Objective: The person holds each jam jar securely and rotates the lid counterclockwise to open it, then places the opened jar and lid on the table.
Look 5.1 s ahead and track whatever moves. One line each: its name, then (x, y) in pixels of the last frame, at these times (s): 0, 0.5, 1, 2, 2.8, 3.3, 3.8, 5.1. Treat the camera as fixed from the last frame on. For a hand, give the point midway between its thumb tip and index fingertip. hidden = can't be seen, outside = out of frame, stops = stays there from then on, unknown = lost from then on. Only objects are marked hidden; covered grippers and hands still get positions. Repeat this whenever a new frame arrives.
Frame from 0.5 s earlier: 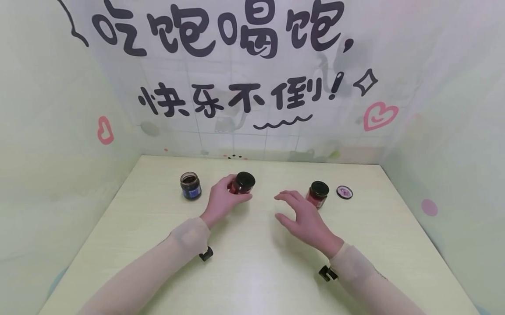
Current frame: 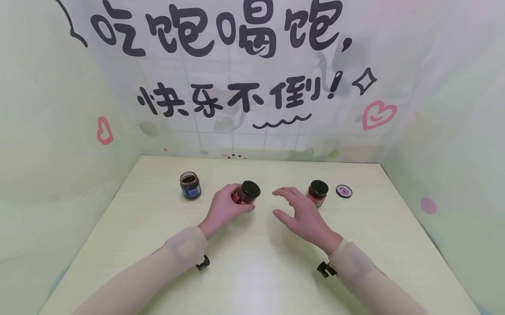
glass jam jar with red label: (245, 195) (246, 198) (250, 204) (257, 217) (257, 220) (255, 221) stops
black jar lid with white inside: (250, 189) (252, 192) (258, 198) (268, 211) (266, 214) stops
left hand: (244, 197) (245, 202) (248, 207) (257, 221) (257, 227) stops
right hand: (267, 202) (264, 199) (261, 197) (257, 206) (255, 209) (254, 209) (256, 208) (254, 212)

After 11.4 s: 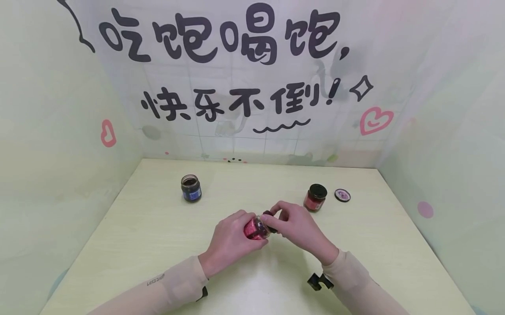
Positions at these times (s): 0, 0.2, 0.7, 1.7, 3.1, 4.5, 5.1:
glass jam jar with red label: (256, 228) (256, 227) (256, 227) (255, 225) (248, 215) (229, 195) (225, 192)
black jar lid with white inside: (269, 221) (270, 221) (269, 220) (270, 220) (286, 225) (314, 231) (327, 226)
left hand: (255, 232) (255, 231) (255, 230) (255, 228) (246, 216) (227, 197) (222, 195)
right hand: (258, 218) (258, 217) (258, 217) (260, 215) (276, 227) (305, 229) (319, 226)

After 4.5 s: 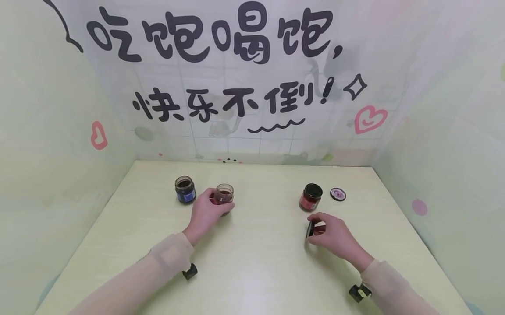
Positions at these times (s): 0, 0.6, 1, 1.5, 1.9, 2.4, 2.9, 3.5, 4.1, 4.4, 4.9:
glass jam jar with red label: (223, 196) (220, 193) (217, 191) (216, 187) stops
black jar lid with white inside: (309, 231) (322, 226) (331, 222) (343, 222) stops
left hand: (222, 198) (217, 196) (215, 193) (214, 189) (213, 185) (213, 185) (212, 185) (210, 186) (211, 186) (210, 187) (210, 180)
right hand: (300, 229) (315, 226) (324, 224) (335, 225) stops

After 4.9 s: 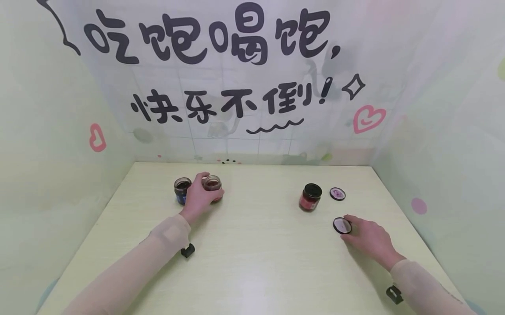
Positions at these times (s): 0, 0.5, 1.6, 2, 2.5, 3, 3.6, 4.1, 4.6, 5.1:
left hand: (209, 181) (215, 174) (247, 173) (265, 183) (286, 190) (295, 193) (303, 197) stops
right hand: (336, 227) (336, 224) (336, 221) (336, 222) (329, 222) (322, 223) (312, 230) (307, 234) (303, 236) (300, 236)

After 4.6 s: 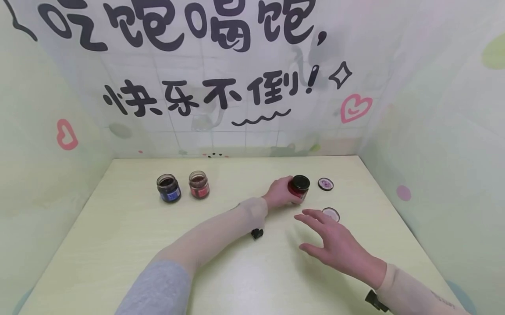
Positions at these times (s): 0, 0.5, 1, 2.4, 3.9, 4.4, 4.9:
glass jam jar with pinkish-red label: (297, 190) (294, 187) (285, 186) (255, 195) (244, 204) (246, 210) (248, 214)
black jar lid: (301, 182) (299, 180) (291, 179) (264, 187) (253, 196) (257, 201) (260, 205)
left hand: (293, 193) (291, 190) (282, 189) (253, 197) (241, 206) (245, 210) (247, 214)
right hand: (291, 231) (289, 231) (281, 232) (266, 214) (252, 200) (249, 201) (247, 203)

